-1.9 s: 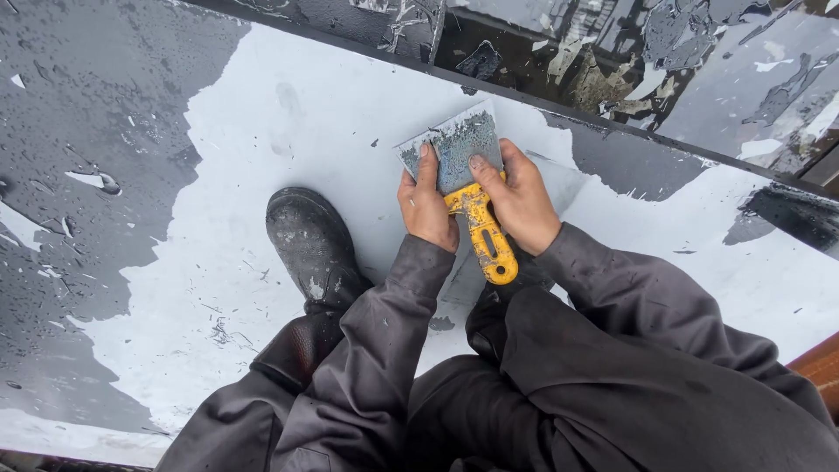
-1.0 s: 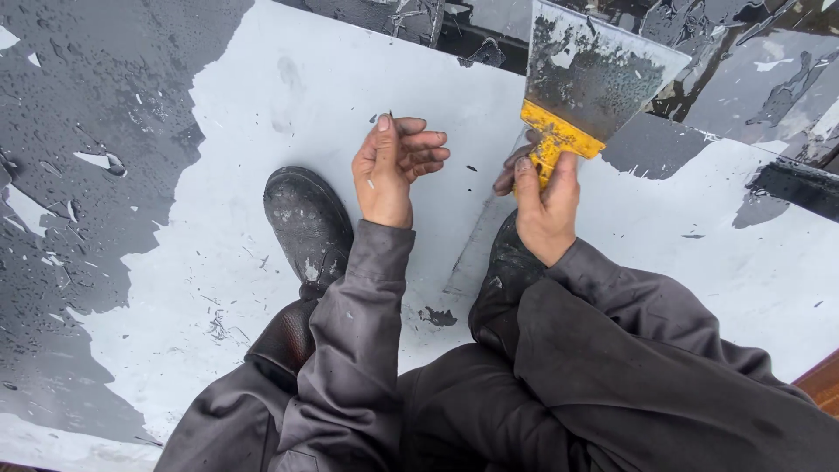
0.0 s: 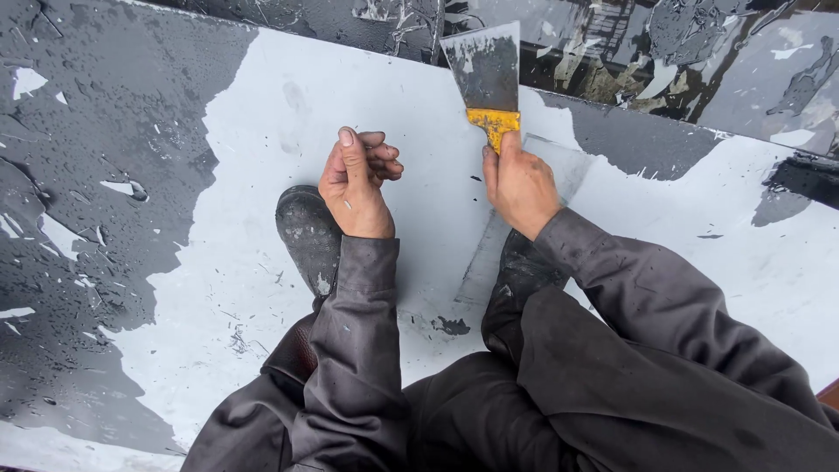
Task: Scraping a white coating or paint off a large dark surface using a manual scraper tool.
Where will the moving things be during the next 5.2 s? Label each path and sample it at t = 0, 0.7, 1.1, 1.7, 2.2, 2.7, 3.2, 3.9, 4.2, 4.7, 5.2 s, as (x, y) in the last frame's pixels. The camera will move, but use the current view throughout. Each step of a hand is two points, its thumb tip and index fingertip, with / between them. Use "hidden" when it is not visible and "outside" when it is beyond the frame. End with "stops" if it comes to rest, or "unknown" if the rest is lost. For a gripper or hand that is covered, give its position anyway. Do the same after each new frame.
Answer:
yellow-handled metal scraper: (493, 111) (491, 110) (494, 104) (498, 93) (501, 93) (519, 76) (498, 91) (490, 102) (501, 93) (494, 93) (489, 169)
left hand: (346, 134)/(378, 138) (363, 133)/(393, 139) (367, 131)/(396, 136) (375, 123)/(402, 128) (406, 127)/(404, 127) (380, 134)/(393, 131) (389, 134)/(406, 136) (393, 136)/(409, 139) (394, 137)/(411, 140) (397, 134)/(415, 138) (453, 127)/(465, 135)
right hand: (494, 145)/(510, 143) (492, 151)/(509, 147) (494, 145)/(512, 139) (500, 131)/(516, 127) (498, 135)/(515, 130) (497, 132)/(514, 122) (501, 132)/(517, 128) (499, 141)/(516, 123) (502, 140)/(518, 127) (506, 133)/(522, 119) (485, 199)/(472, 206)

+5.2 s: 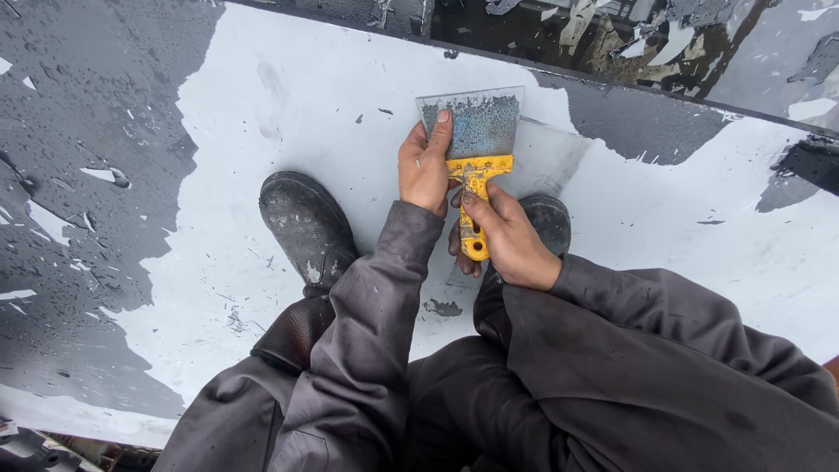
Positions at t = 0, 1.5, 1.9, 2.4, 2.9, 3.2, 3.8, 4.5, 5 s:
yellow-handled metal scraper: (477, 163) (458, 128) (446, 141) (529, 141) (655, 59) (575, 55) (680, 114) (526, 150) (541, 154)
left hand: (439, 117)/(453, 123) (430, 73)/(434, 77) (402, 92)/(404, 91) (408, 95)/(404, 88) (555, 138)/(543, 116) (512, 193)/(489, 195) (533, 184)/(533, 185) (514, 95)/(506, 106) (555, 86)/(548, 93)
right hand: (472, 197)/(459, 203) (464, 95)/(465, 90) (447, 116)/(448, 106) (535, 112)/(534, 93) (638, 81)/(652, 38) (572, 66)/(534, 47) (672, 131)/(664, 113) (545, 133)/(528, 142) (565, 144)/(544, 149)

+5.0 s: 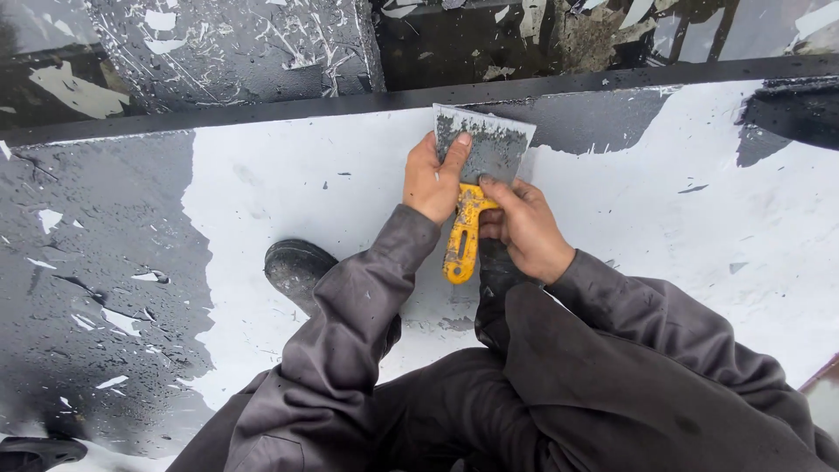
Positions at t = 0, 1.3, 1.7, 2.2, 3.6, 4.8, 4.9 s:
yellow-handled metal scraper: (472, 189) (417, 180) (431, 169) (419, 163) (610, 226) (572, 217) (574, 210)
left hand: (462, 132)/(463, 134) (431, 141)/(426, 147) (441, 120)/(428, 132) (441, 121)/(429, 124) (647, 176)/(620, 172) (550, 170)/(546, 174) (552, 169)/(546, 172)
right hand: (488, 176)/(477, 180) (433, 186)/(415, 198) (452, 172)/(427, 188) (433, 168)/(405, 180) (463, 255)/(448, 257) (582, 226)/(566, 239) (581, 225)/(566, 237)

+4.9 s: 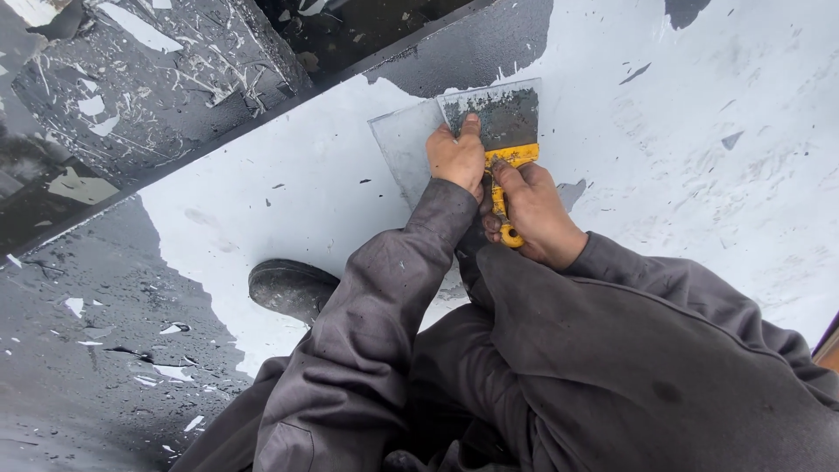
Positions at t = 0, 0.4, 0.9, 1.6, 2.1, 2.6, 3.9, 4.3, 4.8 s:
left hand: (470, 119)/(470, 123) (475, 115)/(469, 124) (474, 113)/(467, 125) (472, 110)/(452, 119) (470, 112)/(458, 119) (471, 109)/(451, 118) (475, 118)/(486, 121) (447, 114)/(459, 119) (449, 110)/(457, 115)
right hand: (497, 168)/(490, 185) (507, 168)/(502, 188) (509, 171)/(502, 193) (503, 167)/(494, 190) (500, 166)/(493, 192) (502, 165)/(495, 191) (514, 147)/(528, 122) (484, 142)/(497, 122) (482, 139)/(493, 118)

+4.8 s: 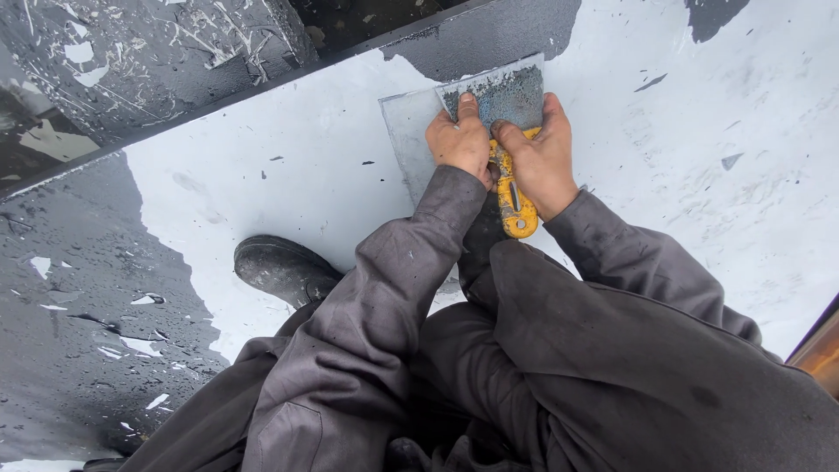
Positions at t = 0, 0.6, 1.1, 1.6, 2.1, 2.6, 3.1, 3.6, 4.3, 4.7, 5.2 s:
yellow-handled metal scraper: (503, 139) (479, 158) (482, 148) (481, 146) (483, 148) (485, 149) (469, 144) (460, 144) (450, 147) (438, 139) (433, 137)
left hand: (464, 96)/(471, 103) (462, 97)/(469, 104) (461, 91)/(467, 104) (460, 89)/(466, 98) (457, 91)/(460, 105) (450, 100)/(462, 107) (436, 90)/(443, 97) (434, 84)/(439, 97) (433, 80)/(441, 93) (430, 76)/(428, 93) (419, 94)/(433, 100)
right hand: (497, 129)/(510, 108) (483, 138)/(502, 124) (485, 133)/(502, 121) (486, 126)/(505, 112) (485, 131)/(501, 119) (486, 133)/(502, 114) (467, 123)/(480, 109) (460, 123)/(482, 105) (453, 123)/(472, 112) (440, 122)/(454, 123) (444, 116)/(448, 119)

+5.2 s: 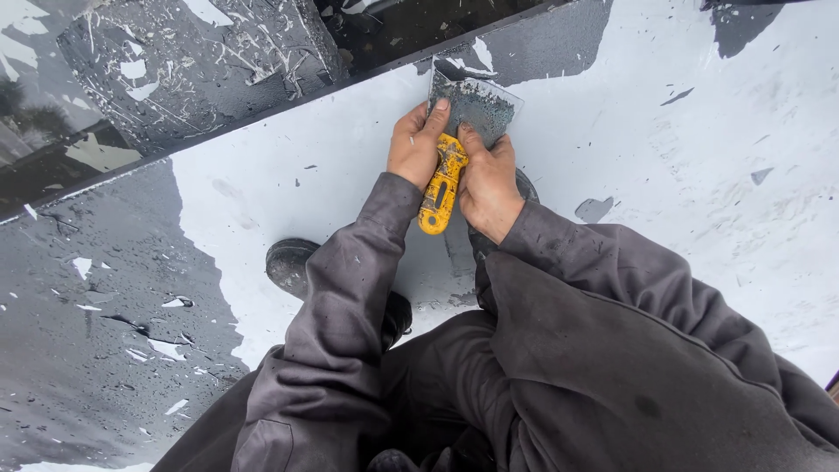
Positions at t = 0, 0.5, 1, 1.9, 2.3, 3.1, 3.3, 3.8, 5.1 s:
yellow-handled metal scraper: (458, 147) (451, 140) (459, 139) (448, 154) (435, 117) (436, 135) (417, 157) (407, 150) (469, 161)
left hand: (445, 105)/(458, 112) (444, 90)/(452, 99) (450, 81)/(457, 92) (420, 108)/(430, 112) (402, 76)/(413, 90) (409, 87)/(419, 97) (404, 102)/(416, 113) (400, 92)/(397, 108) (439, 126)/(444, 128)
right hand: (469, 126)/(472, 130) (463, 122)/(467, 118) (471, 110)/(475, 110) (451, 129)/(457, 118) (432, 92)/(439, 84) (444, 108)/(446, 100) (432, 135)/(427, 141) (423, 130)/(408, 147) (482, 137)/(482, 130)

